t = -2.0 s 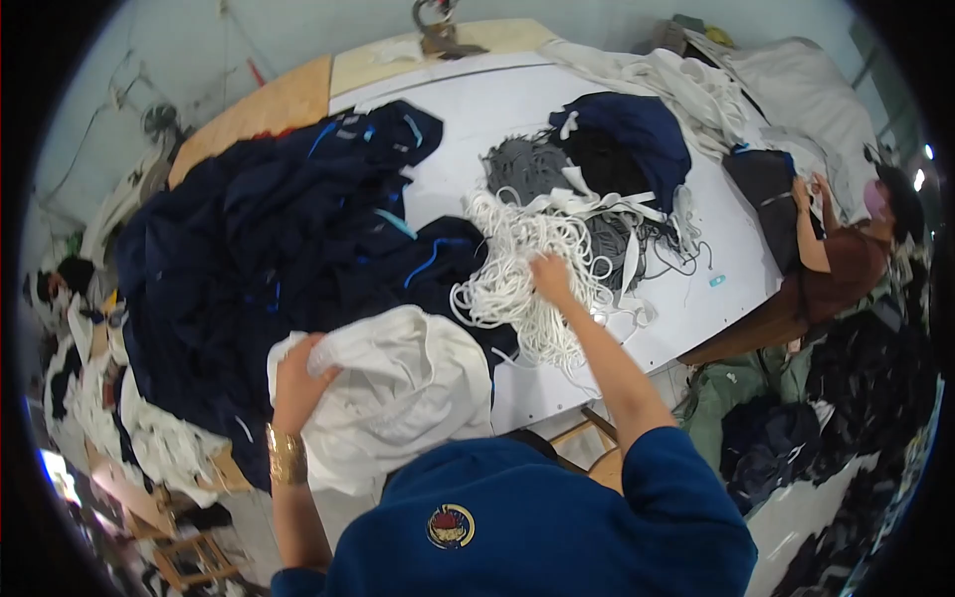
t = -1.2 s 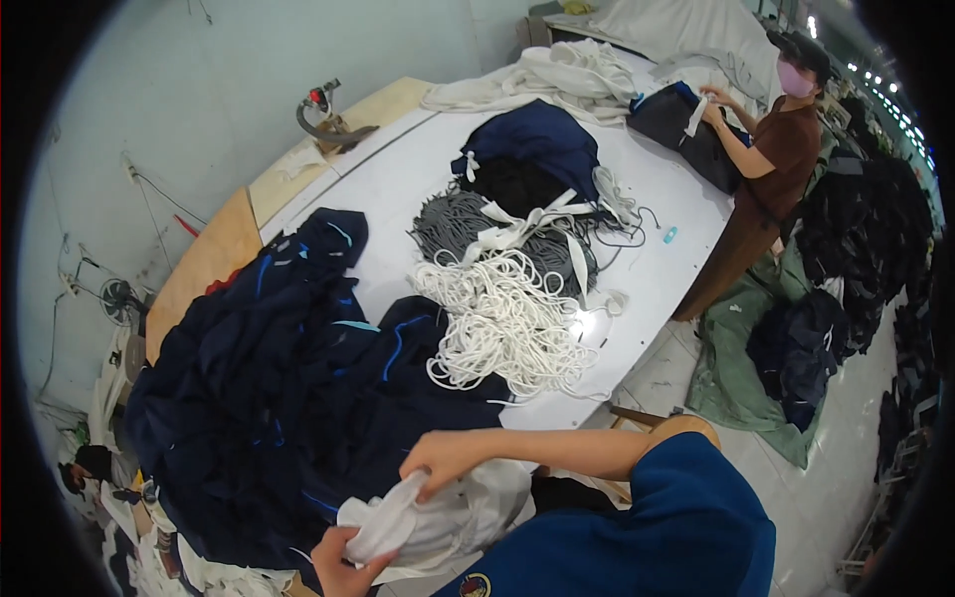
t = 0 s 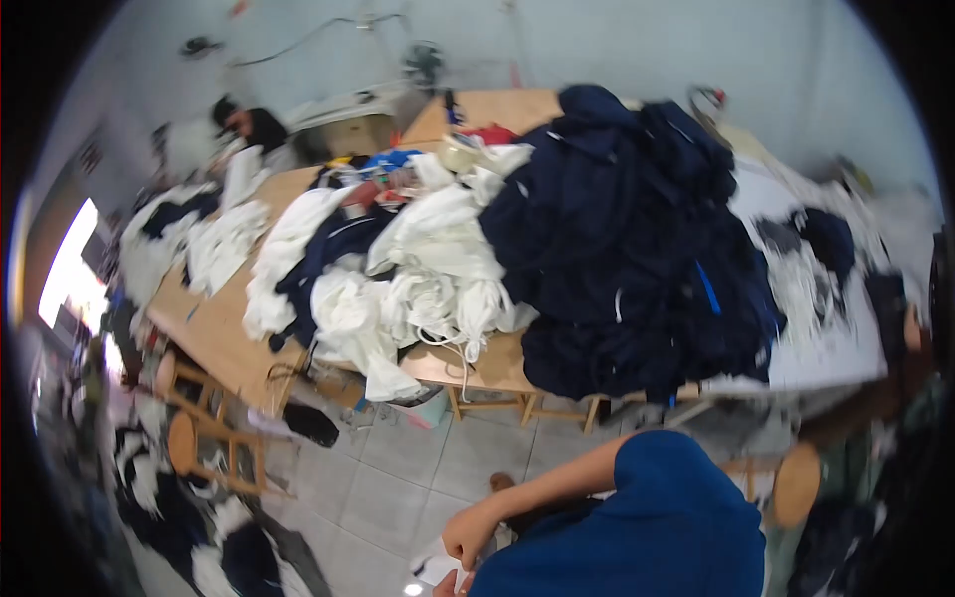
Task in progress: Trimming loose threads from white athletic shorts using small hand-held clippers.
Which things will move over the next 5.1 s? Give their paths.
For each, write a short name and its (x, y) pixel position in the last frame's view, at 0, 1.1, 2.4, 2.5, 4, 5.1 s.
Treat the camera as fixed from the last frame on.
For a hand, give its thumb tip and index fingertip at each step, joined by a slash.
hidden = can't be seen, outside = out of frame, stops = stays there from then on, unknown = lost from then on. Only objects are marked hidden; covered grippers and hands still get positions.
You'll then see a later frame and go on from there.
white athletic shorts with navy trim: (445, 567) (262, 481) (191, 270) (192, 267) (212, 244) (200, 260)
left hand: (473, 571)/(469, 559) (224, 478)/(231, 480) (224, 434)/(227, 425) (224, 429)/(227, 420) (184, 308)/(188, 313) (187, 295)/(186, 287)
right hand: (469, 564)/(467, 553) (237, 502)/(255, 494) (159, 224)/(164, 224) (158, 227)/(164, 226) (201, 244)/(206, 243) unknown

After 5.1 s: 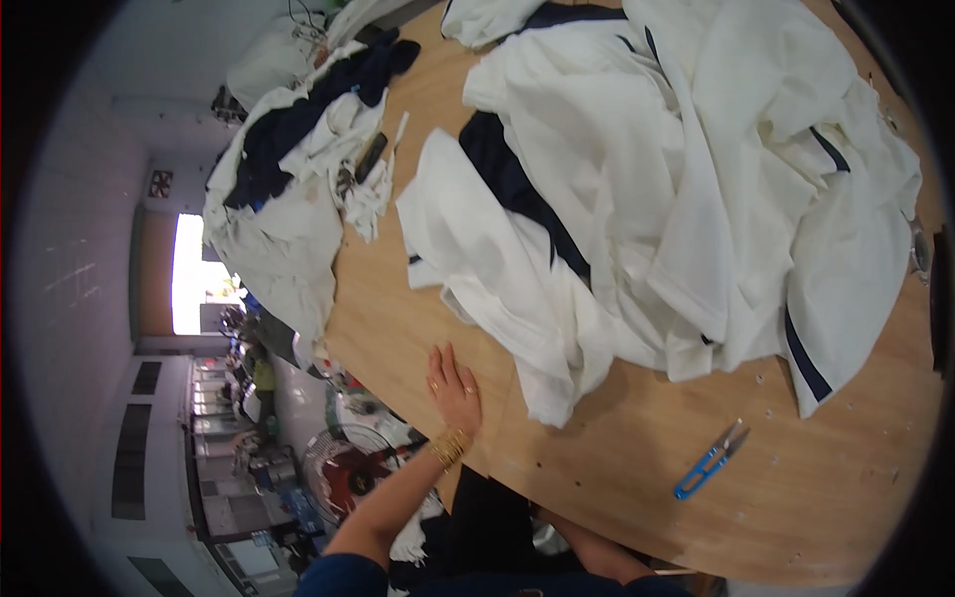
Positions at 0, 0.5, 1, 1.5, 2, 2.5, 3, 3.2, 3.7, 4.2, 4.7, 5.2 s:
left hand: (467, 370)/(447, 345) (468, 375)/(448, 350) (467, 369)/(447, 345) (477, 360)/(455, 336) (430, 359)/(413, 333) (426, 362)/(410, 336) (428, 366)/(414, 338) (425, 374)/(415, 347) (422, 377)/(414, 350) (424, 369)/(415, 342) (429, 357)/(421, 332) (420, 357)/(412, 333)

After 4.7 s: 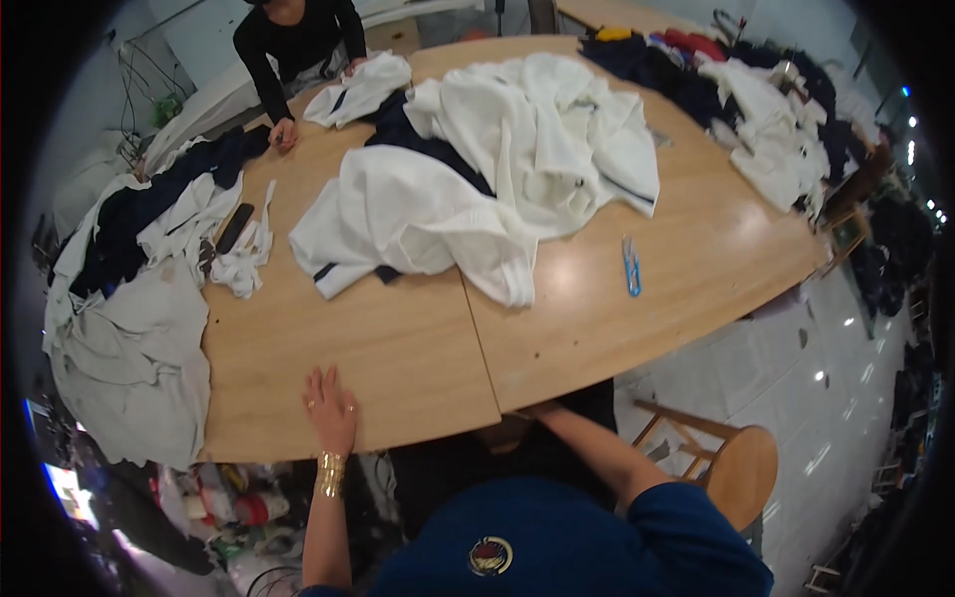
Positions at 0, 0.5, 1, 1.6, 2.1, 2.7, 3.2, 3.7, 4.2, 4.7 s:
white athletic shorts with navy trim: (410, 224) (410, 224) (410, 224) (408, 230) (412, 226) (387, 343) (430, 334) (422, 332) (430, 330) (431, 330)
blue thread clippers: (631, 269) (631, 269) (620, 260) (620, 251) (491, 220) (547, 220) (554, 249) (511, 306) (543, 369) (588, 356)
left hand: (343, 395)/(327, 368) (337, 394)/(320, 369) (334, 401)/(317, 374) (443, 236)/(450, 214) (387, 172)/(380, 162) (264, 327)/(273, 344) (318, 326)/(313, 313) (384, 350)/(381, 312) (380, 399)/(378, 375) (380, 422)/(384, 410)

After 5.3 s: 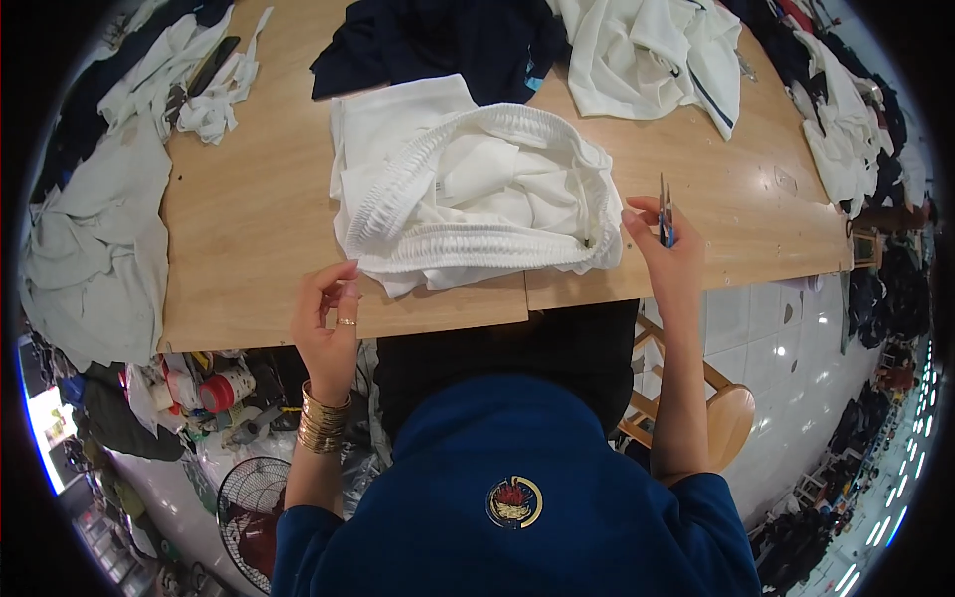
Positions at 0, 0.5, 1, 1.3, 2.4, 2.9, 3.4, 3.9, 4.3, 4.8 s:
white athletic shorts with navy trim: (475, 191) (463, 189) (451, 182) (437, 174) hidden (629, 552) hidden hidden hidden hidden
blue thread clippers: (666, 216) (608, 200) (564, 199) (549, 179) hidden (689, 586) (806, 356) (670, 41) hidden (602, 89)
white athletic shorts with navy trim: (634, 57) (634, 57) (634, 57) (634, 57) (634, 57) (634, 57) (634, 57) (626, 27) outside (540, 24)
left hand: (351, 287)/(351, 267) (564, 389)/(574, 376) (610, 336)/(616, 323) (620, 369)/(622, 356) (564, 351)/(562, 350) (563, 357)/(560, 358) (536, 312)/(543, 301) (459, 252)/(460, 221) (456, 257)/(456, 225) (420, 189)/(375, 152)
right hand: (630, 214)/(637, 204) (580, 205)/(598, 192) (553, 210)/(563, 208) (544, 196)/(556, 198) unknown

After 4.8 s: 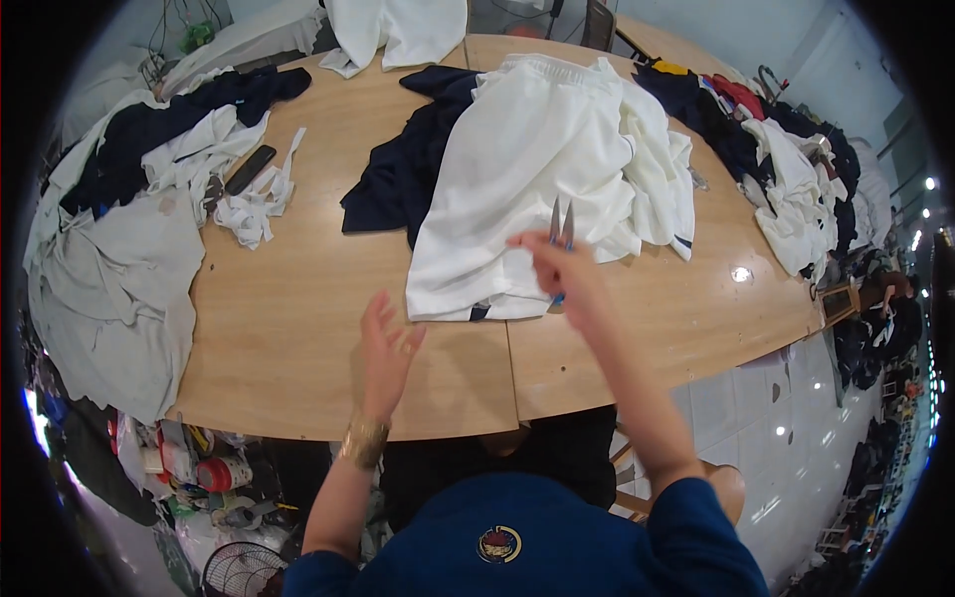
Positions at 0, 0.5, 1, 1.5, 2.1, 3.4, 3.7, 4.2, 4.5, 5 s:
blue thread clippers: (560, 246) (664, 306) (650, 310) (692, 270) (755, 251) (573, 332) (634, 310) (668, 295) (677, 308) (547, 265)
white athletic shorts with navy trim: (515, 194) (572, 310) (559, 351) (546, 332) (483, 319) (457, 366) (465, 362) (465, 358) (471, 367) (488, 369)
left hand: (424, 327)/(387, 293) (550, 451)/(562, 435) (511, 329)/(502, 313) (452, 279)/(467, 267) (246, 229)/(260, 218) (359, 347)/(354, 331) (446, 339)/(438, 338) (281, 308)/(301, 298) (269, 321)/(288, 303) (476, 321)/(466, 256)
right hand: (526, 236)/(511, 241) (651, 281)/(636, 278) (626, 298)/(644, 281) (666, 281)/(661, 253) (725, 273)/(711, 245) (560, 328)/(565, 316) (595, 326)/(595, 310) (648, 315)/(645, 306) (654, 327)/(646, 311) (549, 277)/(546, 256)

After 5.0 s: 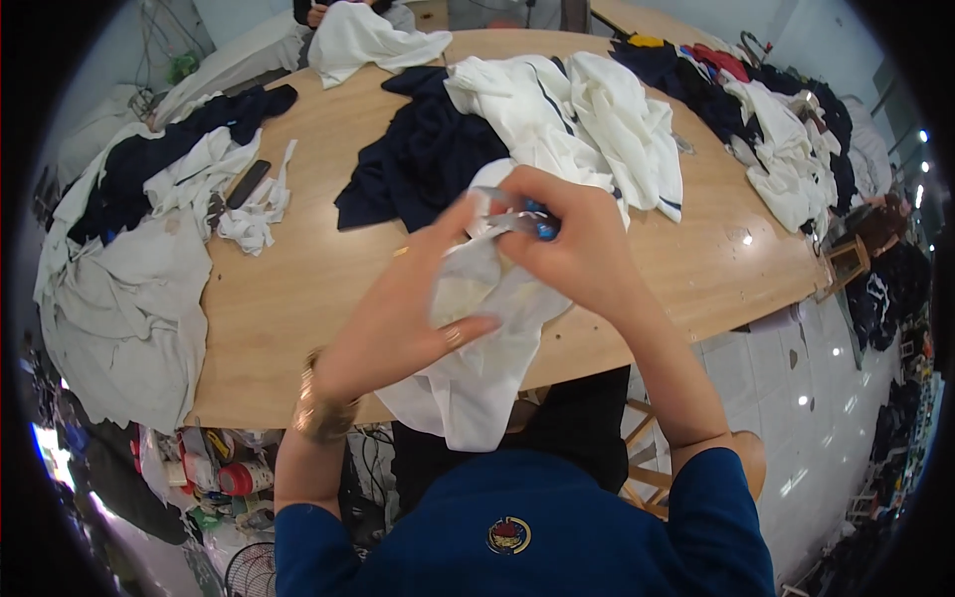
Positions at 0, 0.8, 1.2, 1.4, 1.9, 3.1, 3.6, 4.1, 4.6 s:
blue thread clippers: (525, 218) (713, 159) (710, 161) (684, 167) (680, 134) (636, 180) (596, 280) (596, 280) (608, 262)
white athletic shorts with navy trim: (477, 321) (471, 276) (492, 271) (499, 272) (531, 268) (533, 281) (536, 296) (537, 299) (540, 303)
left hand: (460, 273)/(446, 213) (219, 205)/(243, 192) (216, 215)/(236, 198) (213, 204)/(242, 184) (284, 153)/(289, 135) (336, 264)/(318, 250) (392, 300)/(387, 298) (396, 300)/(385, 285) (413, 301)/(403, 262)
right hand: (528, 229)/(523, 210) (677, 186)/(675, 168) (678, 184)/(673, 166) (662, 203)/(645, 171) (657, 162)/(641, 145) (623, 200)/(631, 182) (602, 285)/(603, 266) (603, 285)/(603, 267) (608, 271)/(609, 259)

